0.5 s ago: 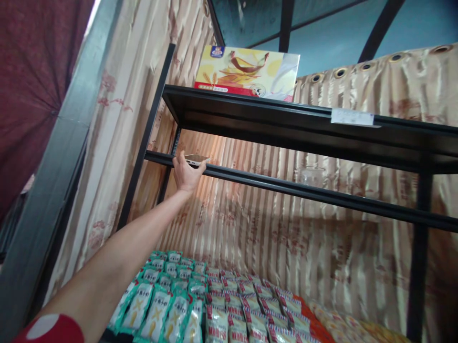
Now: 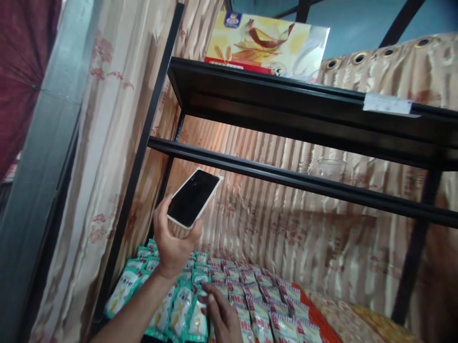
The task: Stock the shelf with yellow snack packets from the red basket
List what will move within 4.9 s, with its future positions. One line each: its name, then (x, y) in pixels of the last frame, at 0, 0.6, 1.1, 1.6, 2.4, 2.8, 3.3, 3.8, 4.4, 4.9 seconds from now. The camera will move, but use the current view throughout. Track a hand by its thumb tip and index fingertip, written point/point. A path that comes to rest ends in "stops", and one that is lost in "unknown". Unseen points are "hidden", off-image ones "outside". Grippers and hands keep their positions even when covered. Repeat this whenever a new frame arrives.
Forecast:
smartphone in a pale case: (194, 198) (201, 302) (213, 330) outside outside outside outside outside outside outside
left hand: (197, 220)/(170, 198) outside/(173, 307) outside outside outside outside outside outside outside outside
right hand: (211, 288)/(201, 281) (234, 259)/(210, 248) (238, 272)/(210, 265) (259, 300)/(226, 294) outside outside outside outside outside outside

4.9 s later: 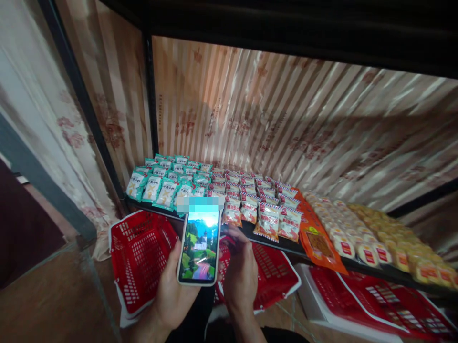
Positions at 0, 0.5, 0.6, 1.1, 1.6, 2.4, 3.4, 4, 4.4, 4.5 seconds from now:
smartphone in a pale case: (200, 244) (197, 241) (196, 241) (199, 246) (206, 242) (197, 235) (185, 249) (179, 255) (180, 254) (183, 252)
left hand: (184, 239)/(207, 237) (181, 236)/(202, 233) (182, 236)/(202, 235) (185, 240)/(201, 236) (192, 235)/(208, 232) (184, 234)/(199, 228) (168, 246)/(193, 242) (160, 254)/(187, 248) (161, 252)/(186, 245) (164, 252)/(189, 245)
right hand: (247, 240)/(230, 234) (246, 244)/(225, 230) (246, 245)/(223, 232) (236, 261)/(213, 246) (242, 256)/(218, 242) (226, 237)/(213, 215) (236, 259)/(228, 229) (229, 277)/(219, 244) (228, 282)/(217, 247) (228, 284)/(218, 249)

